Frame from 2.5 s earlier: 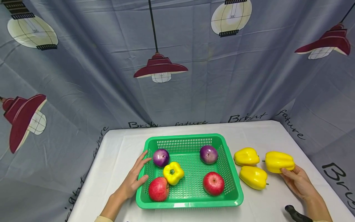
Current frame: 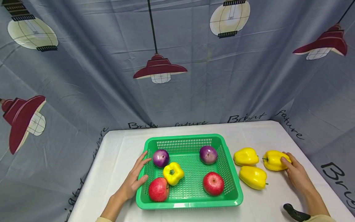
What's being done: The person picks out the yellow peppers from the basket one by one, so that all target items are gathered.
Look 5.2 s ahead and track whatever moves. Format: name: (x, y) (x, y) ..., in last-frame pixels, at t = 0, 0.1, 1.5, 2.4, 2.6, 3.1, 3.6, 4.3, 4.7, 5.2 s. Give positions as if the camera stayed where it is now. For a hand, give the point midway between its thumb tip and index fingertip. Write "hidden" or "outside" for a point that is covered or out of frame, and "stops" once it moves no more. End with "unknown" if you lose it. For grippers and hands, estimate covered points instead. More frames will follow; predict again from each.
right hand: (290, 156) (290, 156) (295, 155) (267, 147) (260, 147) (245, 150) (227, 153) (205, 151) (196, 152) (186, 151)

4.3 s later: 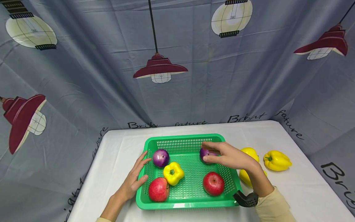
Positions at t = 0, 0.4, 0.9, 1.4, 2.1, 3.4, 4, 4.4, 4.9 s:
yellow bell pepper: (173, 173) (173, 173) (173, 173) (173, 173) (174, 175) (177, 178) (177, 170) (179, 172) (187, 168)
right hand: (206, 151) (197, 152) (186, 151) (179, 160) (176, 168) (176, 180) (178, 175) (179, 174) (187, 167)

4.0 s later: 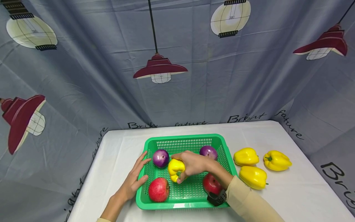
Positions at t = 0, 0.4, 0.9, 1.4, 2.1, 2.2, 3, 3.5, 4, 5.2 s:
yellow bell pepper: (177, 170) (179, 172) (187, 168) (197, 170) (228, 164) (233, 164) (272, 167) (283, 172) (282, 176) (280, 176)
right hand: (177, 175) (179, 174) (187, 167) (197, 169) (230, 162) (235, 162) (278, 164) (289, 171) (290, 176) (288, 176)

